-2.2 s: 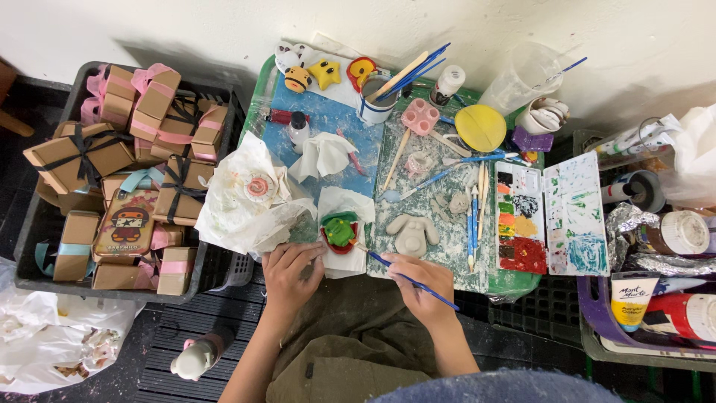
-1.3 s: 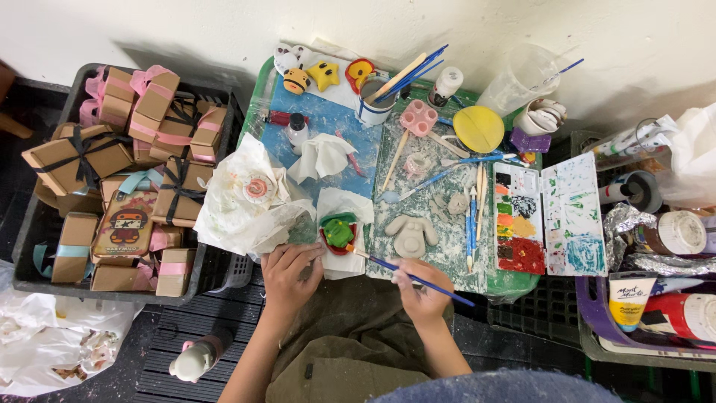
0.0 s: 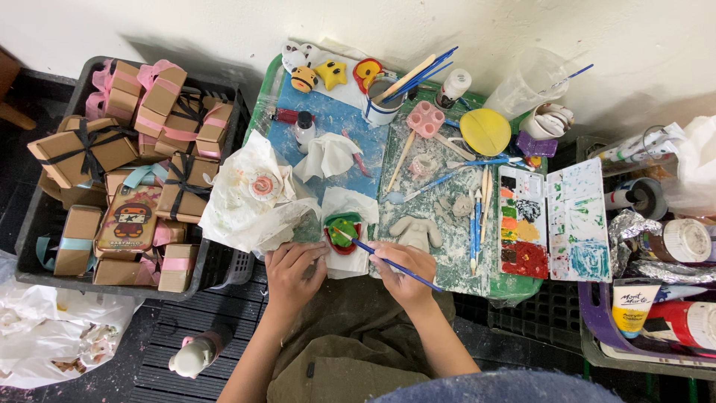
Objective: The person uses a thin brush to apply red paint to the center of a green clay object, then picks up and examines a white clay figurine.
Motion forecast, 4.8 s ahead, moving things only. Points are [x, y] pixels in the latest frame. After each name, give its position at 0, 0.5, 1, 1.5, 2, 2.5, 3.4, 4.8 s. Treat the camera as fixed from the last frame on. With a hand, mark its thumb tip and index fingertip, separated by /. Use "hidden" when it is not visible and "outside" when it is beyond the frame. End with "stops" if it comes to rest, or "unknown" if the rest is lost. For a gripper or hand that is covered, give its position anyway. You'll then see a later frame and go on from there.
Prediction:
thin blue paintbrush: [392, 264] [405, 271] [392, 269] [396, 268] [402, 260] [397, 209] [397, 191] [418, 195]
right hand: [370, 256]/[380, 251] [383, 260]/[391, 256] [374, 261]/[382, 256] [380, 264]/[387, 258] [387, 254]/[389, 250] [392, 213]/[395, 205] [395, 191]/[394, 185] [417, 190]/[422, 188]

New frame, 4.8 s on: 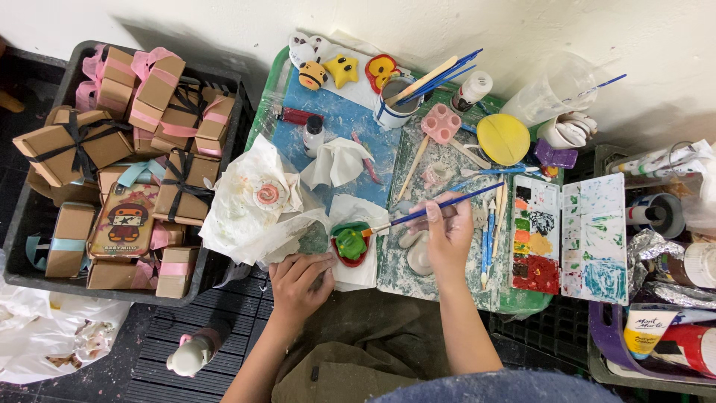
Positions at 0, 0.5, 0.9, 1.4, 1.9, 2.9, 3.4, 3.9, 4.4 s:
thin blue paintbrush: [432, 208] [412, 300] [414, 203] [342, 196] [328, 197] [332, 194] [348, 190] [386, 178] [428, 217]
right hand: [431, 202]/[436, 200] [409, 298]/[412, 292] [411, 196]/[409, 194] [339, 207]/[337, 198] [326, 206]/[324, 197] [324, 203]/[326, 195] [338, 202]/[341, 192] [372, 176]/[381, 174] [419, 211]/[431, 212]

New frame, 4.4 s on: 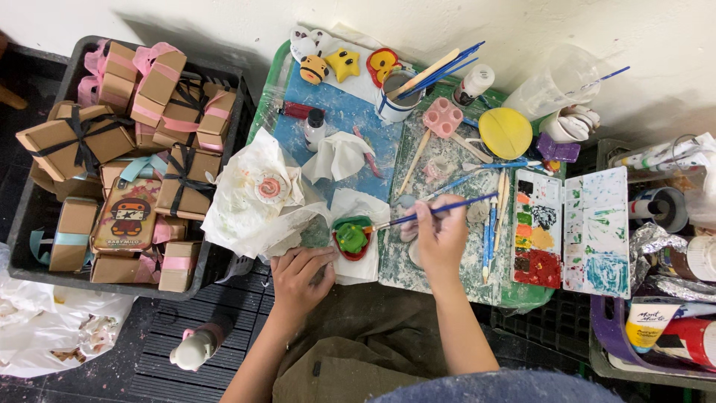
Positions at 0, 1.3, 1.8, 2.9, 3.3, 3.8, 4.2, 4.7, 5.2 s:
thin blue paintbrush: [431, 212] [445, 246] [425, 247] [435, 230] [423, 230] [413, 226] [424, 229] [415, 233] [422, 251]
right hand: [422, 205]/[433, 206] [431, 242]/[432, 233] [412, 245]/[405, 238] [435, 226]/[435, 217] [420, 230]/[420, 221] [408, 228]/[406, 218] [420, 230]/[417, 222] [410, 234]/[407, 223] [413, 251]/[401, 242]

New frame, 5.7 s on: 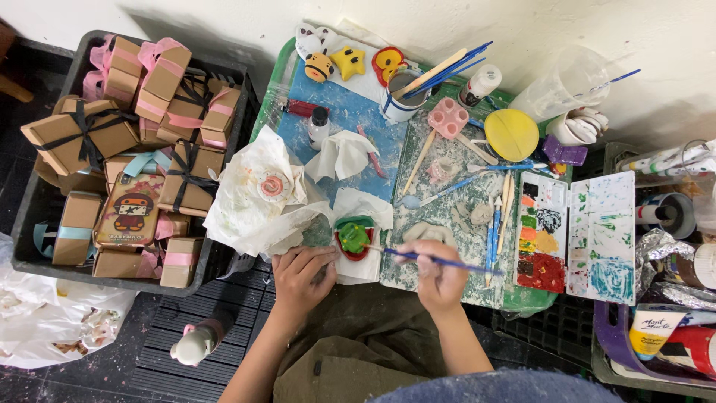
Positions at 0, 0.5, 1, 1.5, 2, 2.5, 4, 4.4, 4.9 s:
thin blue paintbrush: [431, 260] [416, 267] [413, 250] [357, 198] [343, 163] [345, 173] [402, 178] [402, 199] [375, 264]
right hand: [421, 257]/[414, 247] [407, 262]/[402, 253] [402, 246]/[399, 239] [339, 217]/[342, 198] [328, 175]/[333, 165] [327, 185]/[336, 176] [381, 179]/[397, 178] [382, 201]/[390, 199] [359, 262]/[360, 255]

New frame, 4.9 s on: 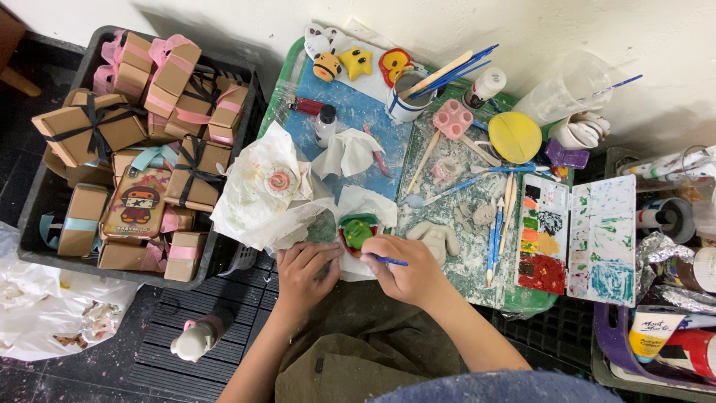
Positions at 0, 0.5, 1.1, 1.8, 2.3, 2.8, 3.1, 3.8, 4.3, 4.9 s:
thin blue paintbrush: [380, 259] [402, 251] [412, 247] [434, 260] [452, 244] [432, 236] [433, 233] [437, 264] [434, 275] [422, 266]
right hand: [364, 257]/[366, 250] [380, 252]/[379, 240] [392, 243]/[390, 234] [429, 256]/[420, 250] [449, 241]/[442, 233] [426, 233]/[418, 228] [423, 228]/[417, 225] [419, 255]/[416, 248] [422, 266]/[417, 257] [409, 254]/[393, 243]

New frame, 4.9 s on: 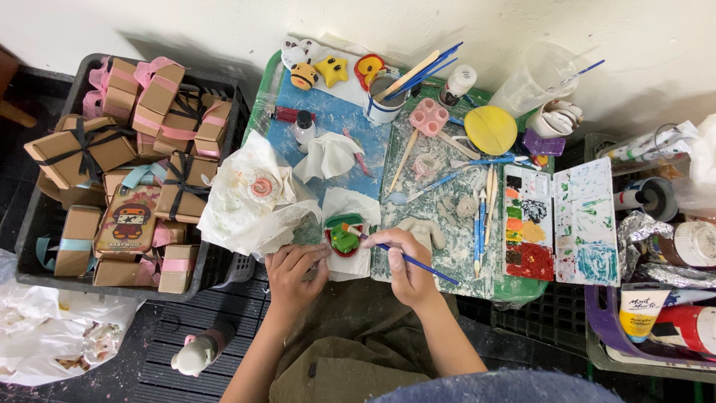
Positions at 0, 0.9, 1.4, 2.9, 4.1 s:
thin blue paintbrush: [405, 259] [409, 227] [403, 225] [419, 251] [420, 267]
right hand: [391, 248]/[376, 239] [407, 219]/[395, 218] [403, 215]/[388, 215] [415, 241]/[397, 239] [422, 260]/[401, 258]

